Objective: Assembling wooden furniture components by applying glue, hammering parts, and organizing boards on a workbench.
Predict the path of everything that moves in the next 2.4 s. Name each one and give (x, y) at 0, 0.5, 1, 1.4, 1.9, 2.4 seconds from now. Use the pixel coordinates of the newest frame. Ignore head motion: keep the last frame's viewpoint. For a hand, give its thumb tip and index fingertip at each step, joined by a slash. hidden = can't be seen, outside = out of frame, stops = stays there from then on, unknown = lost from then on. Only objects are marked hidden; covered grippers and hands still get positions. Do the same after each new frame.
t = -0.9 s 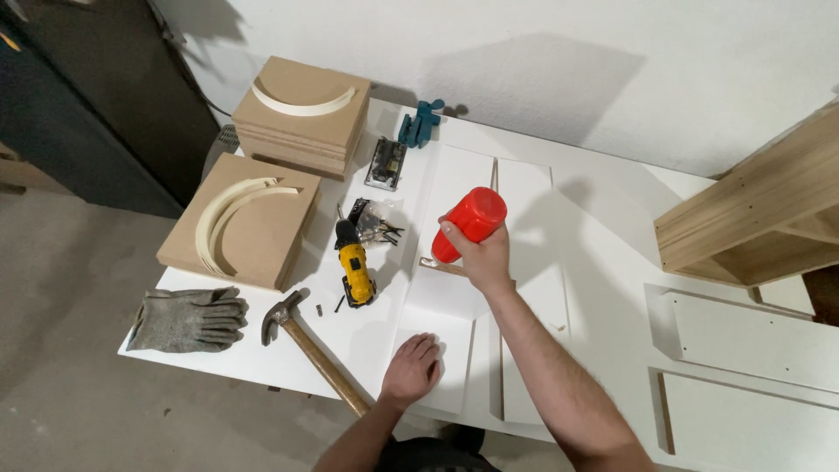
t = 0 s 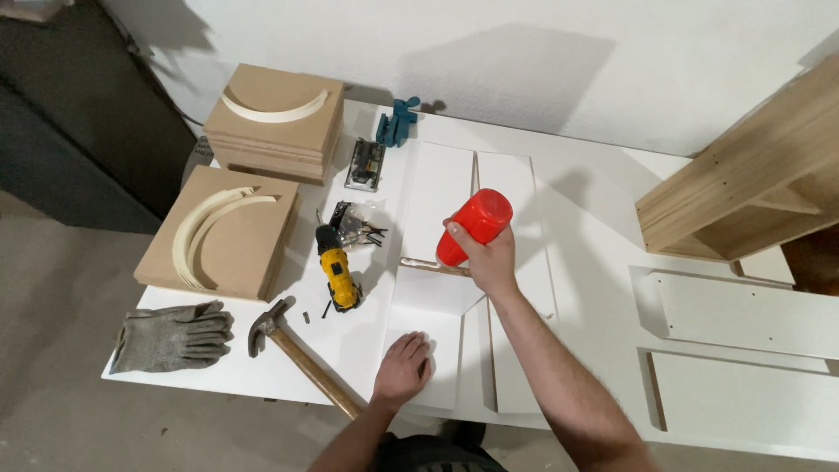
red glue bottle: (475, 226) (513, 232) (530, 237) (531, 237) (531, 237) (608, 265)
right hand: (450, 225)/(460, 215) (489, 229)/(498, 224) (506, 232)/(515, 227) (508, 233)/(516, 228) (508, 234)/(517, 229) (626, 251)/(616, 251)

